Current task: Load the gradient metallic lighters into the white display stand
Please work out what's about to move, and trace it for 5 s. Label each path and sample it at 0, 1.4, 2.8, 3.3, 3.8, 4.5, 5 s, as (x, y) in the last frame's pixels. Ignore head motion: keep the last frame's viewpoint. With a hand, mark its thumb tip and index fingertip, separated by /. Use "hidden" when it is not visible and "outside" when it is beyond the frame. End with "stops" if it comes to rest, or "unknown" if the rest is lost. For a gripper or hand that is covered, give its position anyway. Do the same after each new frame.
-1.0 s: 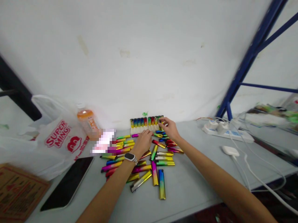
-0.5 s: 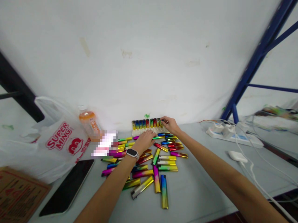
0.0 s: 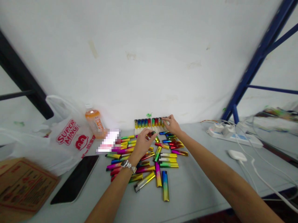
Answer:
green-gold metallic lighter: (151, 134) (160, 142) (160, 122) stops
magenta-gold metallic lighter: hidden hidden (152, 137) (150, 139) (152, 133) (160, 139) (161, 140)
left hand: (157, 134)/(155, 135) (154, 144)/(153, 145) (153, 140)/(155, 137) (153, 138)/(151, 131) (151, 138)/(145, 140) (147, 142)/(147, 147) (152, 157)/(150, 154)
right hand: (164, 121)/(162, 118) (159, 137)/(160, 146) (160, 121)/(159, 122) (160, 121)/(160, 119) (151, 133)/(153, 135) (156, 136)/(159, 144) (157, 137)/(159, 144)

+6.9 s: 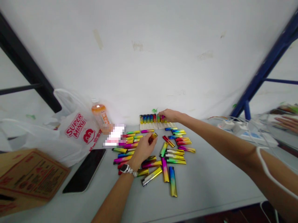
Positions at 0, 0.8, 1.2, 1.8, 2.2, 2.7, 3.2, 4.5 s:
red-gold metallic lighter: (153, 138) (153, 137) (152, 137) (149, 134) (157, 136) (168, 133) (165, 132) (159, 118)
left hand: (157, 138)/(153, 142) (157, 138)/(154, 142) (156, 138)/(154, 141) (157, 135)/(152, 133) (163, 139)/(161, 135) (157, 137)/(156, 135) (157, 137)/(157, 138) (157, 141)/(159, 141)
right hand: (165, 119)/(159, 118) (165, 119)/(159, 116) (166, 122)/(162, 115) (157, 131)/(157, 139) (158, 131)/(155, 139) (163, 131)/(166, 138) (165, 127)/(161, 131) (158, 116)/(158, 117)

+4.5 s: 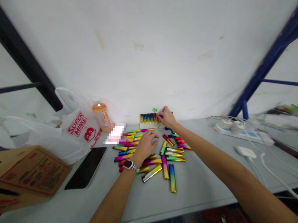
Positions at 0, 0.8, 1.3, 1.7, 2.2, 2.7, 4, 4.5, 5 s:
red-gold metallic lighter: (168, 140) (157, 132) (164, 134) (169, 133) (166, 136) (174, 123) (167, 117) stops
red-gold metallic lighter: hidden hidden hidden hidden hidden (145, 142) (157, 132) (163, 128) (170, 133)
left hand: (157, 140)/(159, 139) (163, 133)/(161, 134) (154, 134)/(153, 130) (155, 138)/(155, 140) (155, 139)/(155, 141) (150, 143)/(147, 141) (161, 131)/(160, 127) (162, 135)/(158, 136) (162, 138)/(161, 141)
right hand: (158, 116)/(158, 116) (166, 126)/(164, 129) (161, 129)/(161, 136) (165, 132)/(165, 135) (167, 127)/(162, 130) (172, 121)/(171, 120) (166, 119)/(165, 115) (162, 127)/(164, 131) (170, 125)/(166, 134)

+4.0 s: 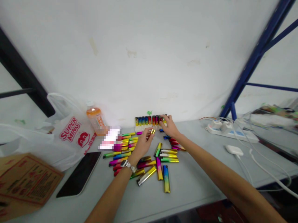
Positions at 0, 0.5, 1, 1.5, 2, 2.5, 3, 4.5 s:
red-gold metallic lighter: (151, 134) (156, 130) (163, 135) (165, 135) (164, 130) (157, 120) stops
green-gold metallic lighter: (158, 149) (158, 149) (158, 149) (158, 149) (158, 149) (157, 147) (157, 145) (162, 136)
left hand: (155, 133)/(154, 129) (156, 137)/(152, 138) (156, 140)/(155, 143) (157, 140)/(155, 145) (157, 143)/(155, 146) (159, 147)/(156, 147) (158, 145)/(155, 146) (155, 139)/(151, 131)
right hand: (160, 122)/(159, 117) (155, 130)/(157, 133) (163, 127)/(160, 136) (165, 127)/(163, 138) (160, 126)/(161, 126) (158, 120)/(157, 118) (157, 120)/(155, 119) (162, 128)/(161, 139)

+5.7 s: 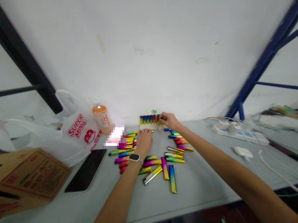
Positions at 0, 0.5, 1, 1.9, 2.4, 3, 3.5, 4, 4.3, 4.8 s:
magenta-gold metallic lighter: (148, 131) (151, 135) (156, 130) (170, 133) (171, 133) (171, 128) (164, 120) stops
left hand: (150, 137)/(153, 132) (151, 139)/(155, 136) (157, 131)/(154, 129) (161, 138)/(160, 141) (162, 139)/(160, 142) (163, 140)/(161, 143) (164, 143)/(163, 145) (169, 148)/(168, 146) (173, 146)/(172, 145) (170, 140)/(166, 140)
right hand: (161, 121)/(159, 120) (159, 119)/(158, 120) (161, 125)/(158, 130) (167, 129)/(169, 135) (167, 129)/(168, 136) (165, 127)/(168, 125) (165, 119)/(163, 117) (164, 120)/(161, 119) (165, 124)/(163, 116) (170, 127)/(167, 127)

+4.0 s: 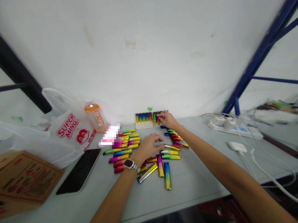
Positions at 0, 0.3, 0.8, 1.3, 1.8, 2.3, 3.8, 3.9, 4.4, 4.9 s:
silver-gold metallic lighter: (172, 147) (172, 147) (169, 144) (163, 140) (166, 133) (169, 133) (156, 119) stops
silver-gold metallic lighter: (169, 152) (169, 152) (169, 152) (169, 152) (169, 152) (169, 152) (171, 152) (171, 153) (164, 139) (159, 134)
left hand: (164, 146)/(163, 144) (168, 143)/(167, 143) (165, 137)/(161, 138) (158, 143)/(158, 140) (156, 137)/(156, 138) (156, 137)/(156, 139) (168, 149)/(166, 150) (168, 150)/(166, 150) (162, 141)/(160, 140) (161, 135)/(158, 130)
right hand: (160, 117)/(156, 117) (160, 121)/(159, 113) (165, 124)/(163, 125) (160, 142)/(164, 141) (160, 131)/(166, 137) (164, 128)/(168, 136) (156, 118)/(155, 118) (156, 118)/(155, 117) (159, 123)/(158, 124) (162, 125)/(159, 138)

